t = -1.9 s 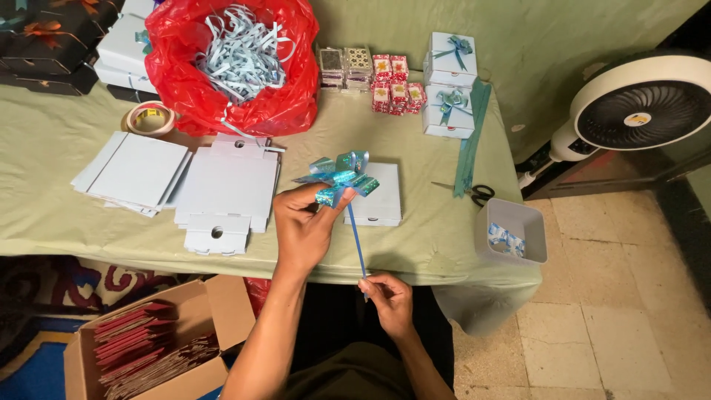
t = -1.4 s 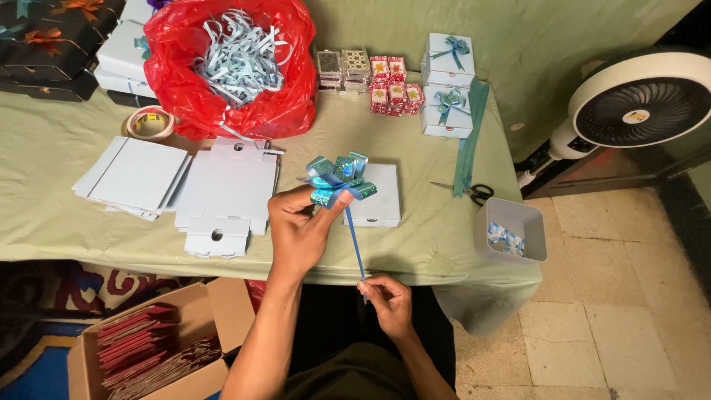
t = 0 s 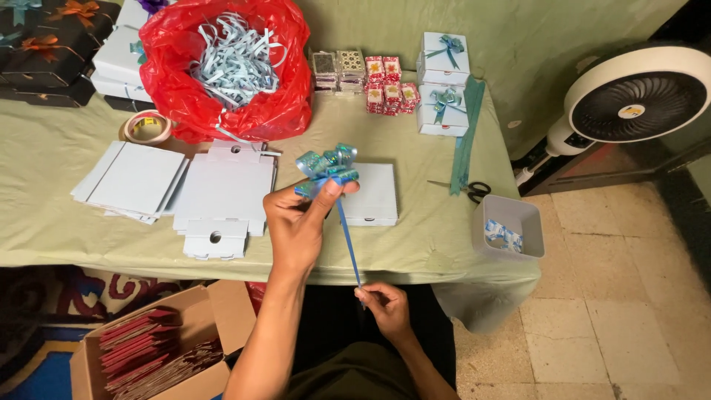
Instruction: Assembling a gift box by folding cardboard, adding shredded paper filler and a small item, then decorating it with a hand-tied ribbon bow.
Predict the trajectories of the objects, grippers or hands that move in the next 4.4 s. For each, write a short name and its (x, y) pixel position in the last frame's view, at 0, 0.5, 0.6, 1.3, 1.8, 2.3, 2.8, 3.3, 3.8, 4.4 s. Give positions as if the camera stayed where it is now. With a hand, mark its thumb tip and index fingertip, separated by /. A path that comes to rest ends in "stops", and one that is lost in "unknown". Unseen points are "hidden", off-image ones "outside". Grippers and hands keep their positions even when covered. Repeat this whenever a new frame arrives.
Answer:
shiny blue ribbon bow: (328, 173) (302, 167) (303, 166) (328, 178) (331, 180) (352, 189) (362, 197) (391, 216) (384, 229) (378, 217)
left hand: (339, 182)/(347, 183) (311, 175)/(328, 178) (312, 175)/(327, 179) (345, 187)/(348, 184) (349, 185)/(353, 187) (373, 197)/(375, 208) (379, 208)/(375, 232) (360, 230)/(374, 244) (368, 226)/(386, 232) (363, 218)/(359, 227)
right hand: (358, 293)/(360, 292) (357, 320)/(366, 275) (369, 303)/(376, 276) (353, 232)/(364, 223) (362, 239)/(362, 225) (356, 222)/(354, 213) (365, 223)/(355, 222) (393, 235)/(389, 238) (400, 248)/(398, 243) (397, 222)/(397, 232)

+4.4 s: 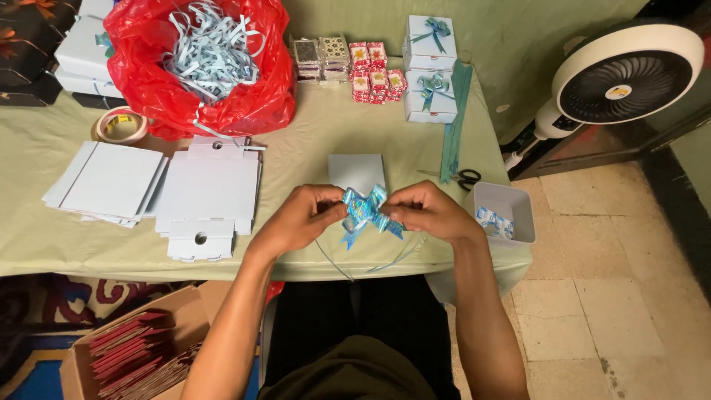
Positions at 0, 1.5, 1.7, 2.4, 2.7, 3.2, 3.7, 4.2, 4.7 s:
shiny blue ribbon bow: (366, 210) (358, 181) (359, 180) (358, 179) (359, 172) (361, 168) (361, 172) (352, 171) (345, 182)
left hand: (350, 212)/(347, 221) (330, 179)/(326, 181) (329, 182)/(325, 184) (326, 179)/(324, 187) (326, 171)/(328, 180) (315, 172)/(320, 184) (318, 168)/(332, 171) (306, 168)/(335, 166) (313, 166)/(343, 158)
right hand: (386, 214)/(386, 225) (382, 182)/(386, 179) (383, 182)/(386, 181) (385, 183)/(386, 183) (388, 179)/(387, 177) (399, 176)/(395, 177) (403, 178)/(403, 183) (401, 185)/(401, 190) (397, 192)/(399, 198)

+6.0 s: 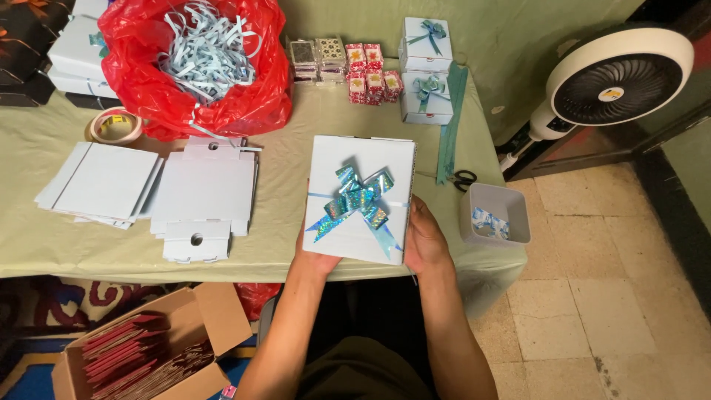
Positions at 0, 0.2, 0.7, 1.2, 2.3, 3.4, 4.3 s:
shiny blue ribbon bow: (358, 199) (360, 197) (352, 191) (351, 189) (349, 197) (336, 202) (340, 197)
left hand: (329, 189)/(345, 184) (328, 194)/(342, 188) (318, 188)/(332, 185) (317, 190)/(331, 188) (324, 199)/(320, 190) (346, 203)/(346, 194) (338, 200)/(337, 197)
right hand: (407, 204)/(392, 201) (415, 203)/(397, 196) (401, 201)/(389, 197) (396, 203)/(387, 199) (371, 196)/(379, 202) (345, 197)/(351, 197) (375, 209)/(361, 177)

